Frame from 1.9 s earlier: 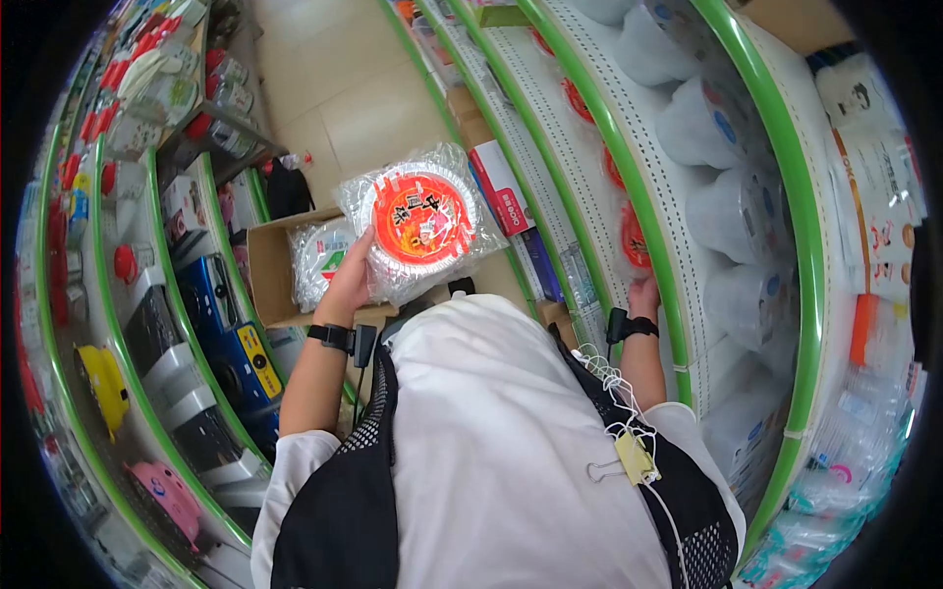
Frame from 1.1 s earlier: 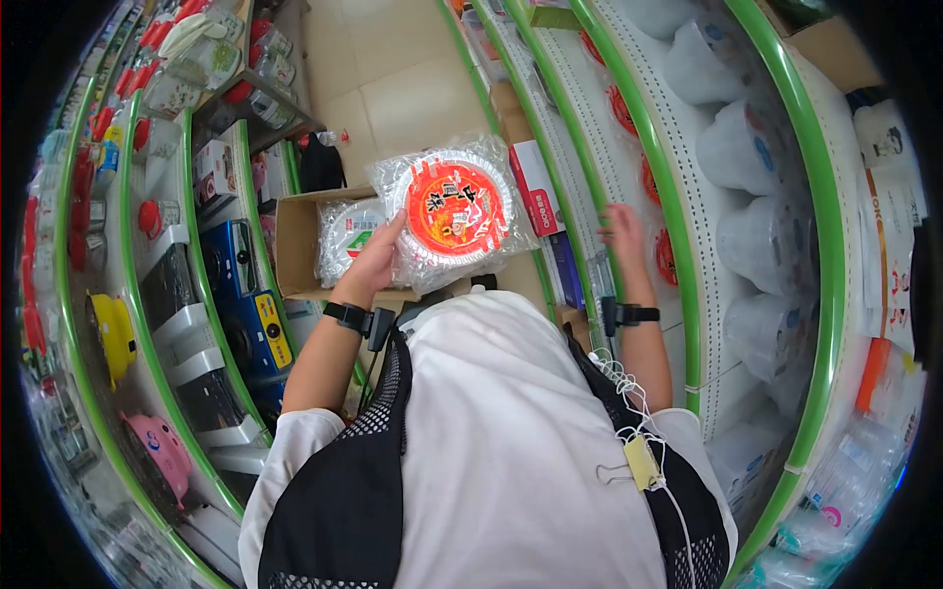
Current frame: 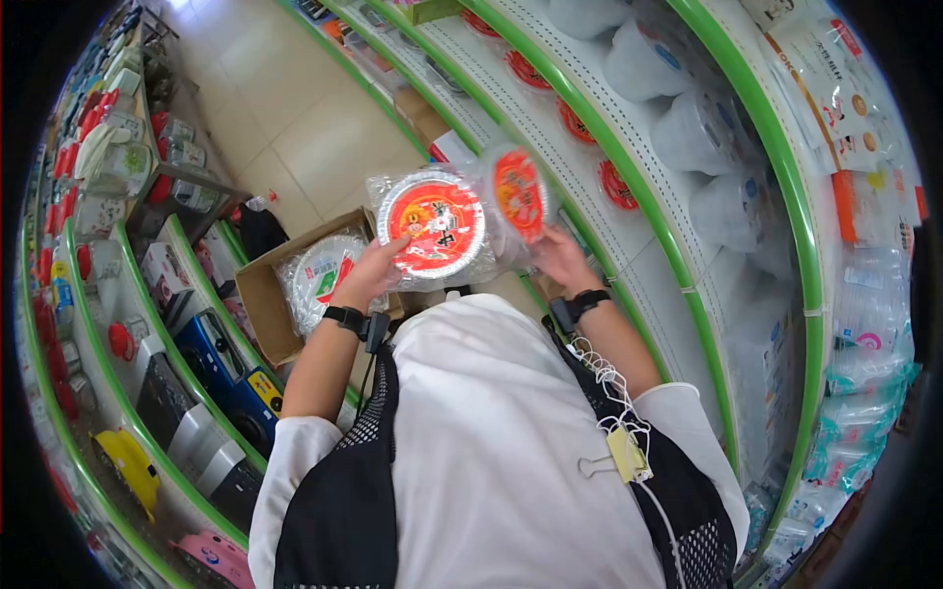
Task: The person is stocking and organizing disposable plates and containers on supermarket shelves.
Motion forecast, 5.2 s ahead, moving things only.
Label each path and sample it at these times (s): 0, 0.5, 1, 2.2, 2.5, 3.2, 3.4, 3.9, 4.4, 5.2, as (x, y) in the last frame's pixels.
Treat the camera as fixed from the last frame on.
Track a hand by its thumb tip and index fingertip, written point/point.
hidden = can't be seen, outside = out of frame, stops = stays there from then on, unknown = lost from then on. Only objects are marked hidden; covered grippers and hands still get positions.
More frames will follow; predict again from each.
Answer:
small orange-label plate pack: (517, 194) (611, 220) (651, 255) stops
small orange-label plate pack: (430, 224) (380, 231) (384, 231) (386, 324) (466, 319) (672, 305) (669, 299) (681, 302) stops
left hand: (400, 239)/(406, 232) (360, 250)/(365, 244) (366, 247)/(371, 240) (355, 361)/(363, 345) (391, 370)/(406, 350) (480, 344)/(490, 331) (485, 356)/(494, 344) (446, 373)/(453, 359) (344, 344)/(355, 331) (332, 293)/(310, 287)
right hand: (551, 225)/(544, 215) (621, 252)/(622, 245) (667, 275)/(662, 274) (433, 349)/(428, 338) (510, 351)/(505, 342) (683, 337)/(682, 335) (685, 325)/(679, 324) (640, 282)/(652, 261) (632, 298)/(643, 284) (506, 292)/(508, 295)

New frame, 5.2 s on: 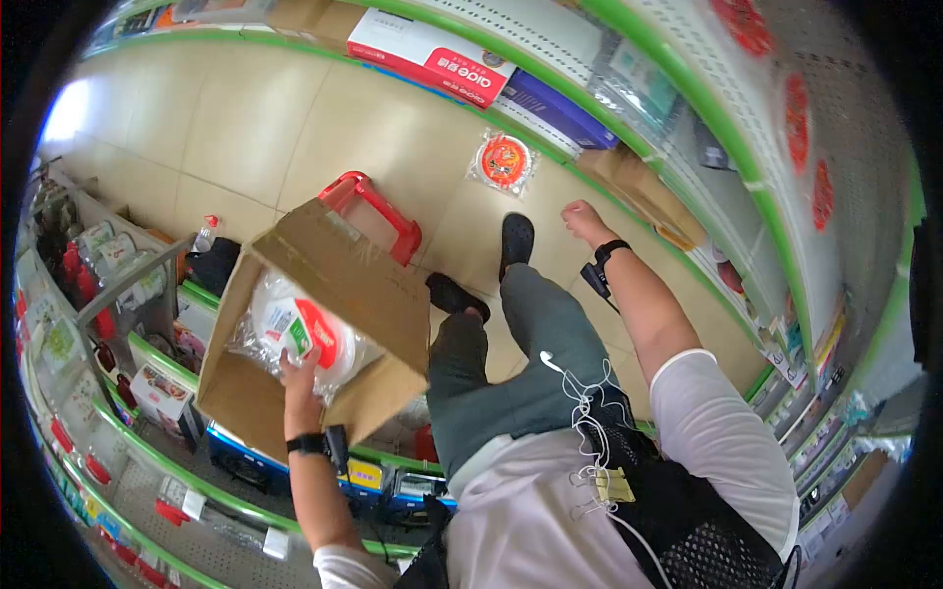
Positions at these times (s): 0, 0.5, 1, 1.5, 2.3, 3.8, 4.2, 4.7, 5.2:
small orange-label plate pack: (504, 162) (502, 161) (498, 185) (593, 238) (769, 326) (826, 254) stops
large plate pack with red-green label: (301, 333) (299, 346) (298, 360) (305, 344) (296, 511) (643, 559) outside (669, 552) (771, 484)
left hand: (314, 349)/(287, 347) (284, 385)/(287, 373) (285, 361)/(292, 359) (283, 394)/(272, 382) (332, 548)/(325, 521) (597, 571)/(591, 549) outside/(551, 586) (563, 581)/(578, 551) (688, 535)/(691, 506)
right hand: (562, 212)/(564, 213) (518, 173)/(533, 178) (521, 190)/(523, 190) (632, 249)/(626, 233) (765, 355)/(766, 342) (829, 427)/(815, 415) (686, 578)/(678, 552) (730, 516)/(721, 503) (797, 450)/(792, 436)

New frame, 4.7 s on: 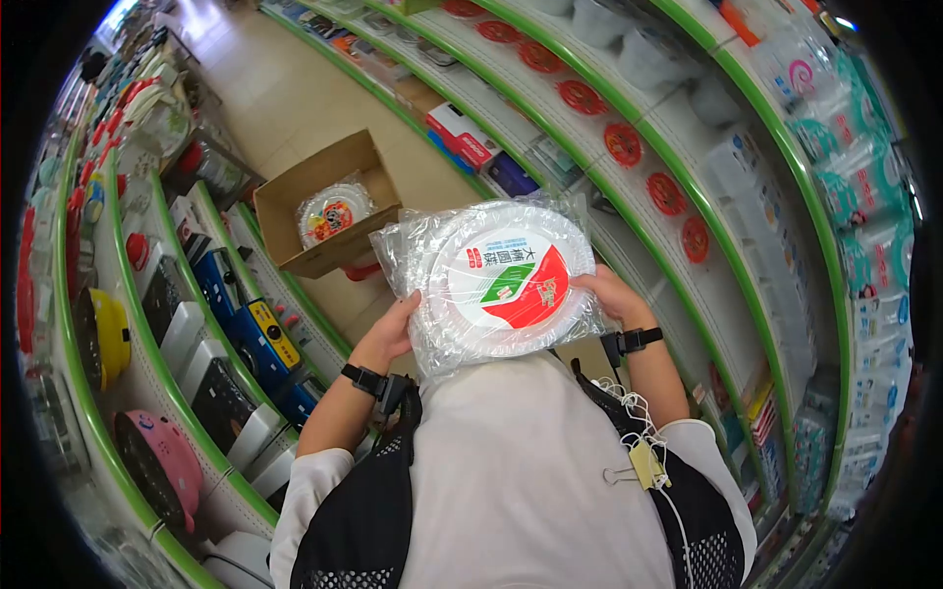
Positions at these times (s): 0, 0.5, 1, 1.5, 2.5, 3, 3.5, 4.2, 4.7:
large plate pack with red-green label: (511, 280) (639, 313) (725, 320) (724, 301) (750, 320) (750, 320) (750, 320) (750, 320) hidden
large plate pack with red-green label: hidden (556, 308) (627, 332) (584, 342) (678, 329) (675, 338) (676, 336) (684, 303) (699, 303)
plate pack with colorful label: hidden hidden hidden hidden hidden hidden hidden (662, 342) (637, 338)
left hand: (418, 291)/(438, 288) (543, 322)/(546, 312) (591, 362)/(592, 349) (554, 391)/(551, 371) (645, 334)/(637, 323) (643, 338)/(637, 330) (642, 335)/(635, 325) (649, 344)/(645, 334) (616, 352)/(618, 340)
right hand: (573, 281)/(562, 274) (671, 318)/(660, 310) (734, 346)/(727, 337) (723, 312)/(709, 311) (706, 345)/(699, 334) (709, 340)/(699, 331) (711, 333)/(697, 328) (707, 332)/(691, 326) (723, 334)/(714, 326)

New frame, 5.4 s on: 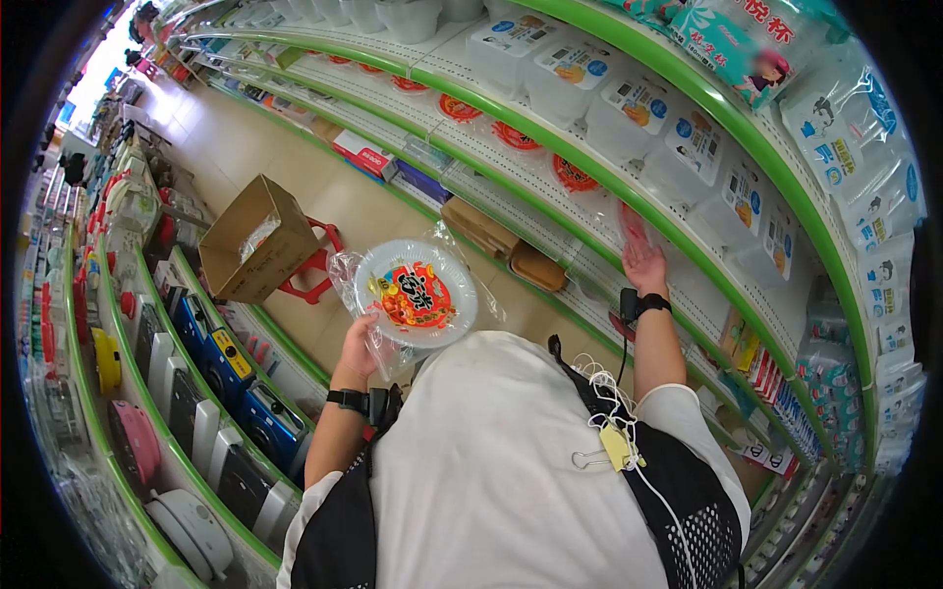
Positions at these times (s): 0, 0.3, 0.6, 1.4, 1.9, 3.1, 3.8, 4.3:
plate pack with colorful label: (414, 294) (408, 294) (383, 294) (237, 287) (207, 354) (191, 323) (183, 302) (247, 294)
plate pack with colorful label: (259, 237) (259, 237) (259, 237) (259, 237) (259, 237) (265, 256) (211, 227) (262, 298)
left hand: (375, 314)/(393, 303) (369, 315)/(386, 304) (348, 315)/(365, 303) (226, 323)/(234, 307) (206, 391)/(210, 374) (173, 343)/(188, 341) (178, 328)/(186, 314) (238, 323)/(257, 308)
right hand: (654, 243)/(640, 239) (631, 238)/(621, 236) (626, 243)/(618, 248) (451, 190)/(449, 196) (279, 192)/(281, 198) (277, 243)/(291, 244) (235, 219)/(243, 205) (304, 291)/(317, 279)

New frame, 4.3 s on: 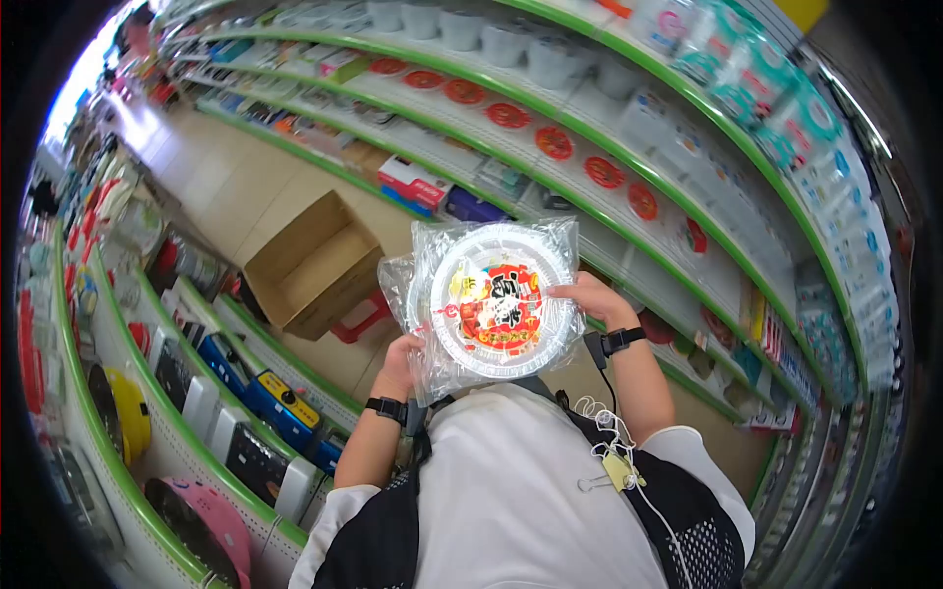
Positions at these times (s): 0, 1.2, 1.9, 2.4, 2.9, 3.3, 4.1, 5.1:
plate pack with colorful label: (427, 306) (667, 323) (717, 335) (742, 298) hidden hidden hidden hidden
plate pack with colorful label: (501, 300) (691, 346) (722, 338) (744, 298) (715, 283) (719, 281) (727, 276) (727, 276)
left hand: (417, 341)/(438, 322) (652, 344)/(653, 340) (693, 310)/(691, 318) (660, 302)/(655, 301) (649, 336)/(644, 331) (646, 341)/(641, 333) (544, 384)/(544, 382) (593, 318)/(590, 322)
right hand: (552, 290)/(544, 282) (711, 350)/(713, 330) (727, 355)/(718, 349) (734, 315)/(734, 310) (729, 289)/(716, 296) (706, 268)/(696, 273) (679, 325)/(675, 326) (677, 447)/(671, 450)

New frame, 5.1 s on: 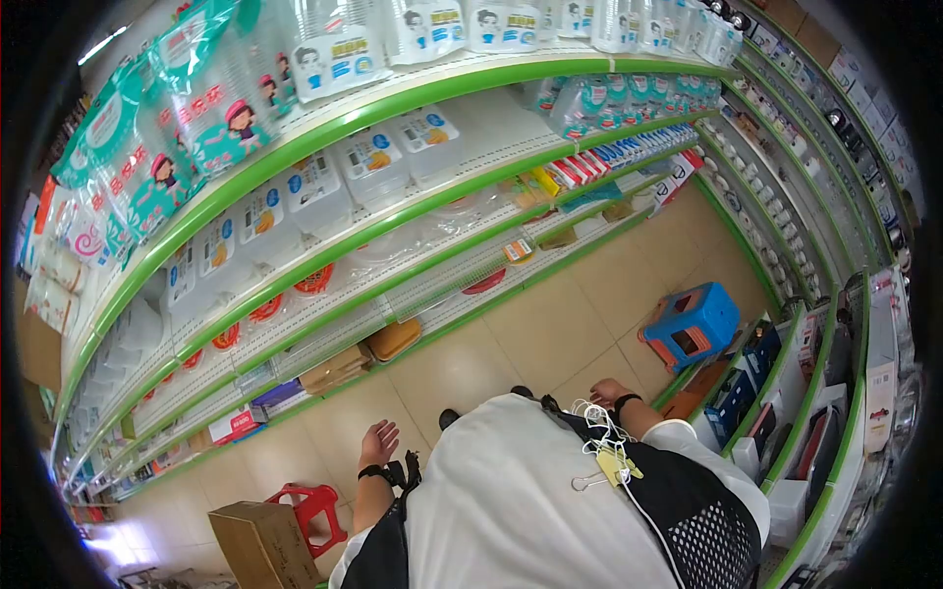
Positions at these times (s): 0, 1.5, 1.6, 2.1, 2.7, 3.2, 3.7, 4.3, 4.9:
open cardboard box: (265, 548) (261, 552) (261, 551) (270, 551) (328, 473) (531, 346) (631, 321) (653, 300) (670, 269)
left hand: (378, 426)/(386, 422) (273, 554)/(265, 558) (268, 550)/(260, 554) (273, 540)/(270, 537) (305, 500)/(314, 499) (553, 395)/(552, 393) (659, 326)/(657, 332) (625, 254)/(625, 253) (654, 258)/(653, 255)
right hand: (591, 388)/(589, 393) (442, 400)/(437, 403) (430, 401)/(425, 404) (440, 411)/(436, 413) (516, 392)/(510, 392) (610, 346)/(599, 352) (693, 346)/(687, 351) (730, 319)/(723, 320) (750, 276)/(745, 272)

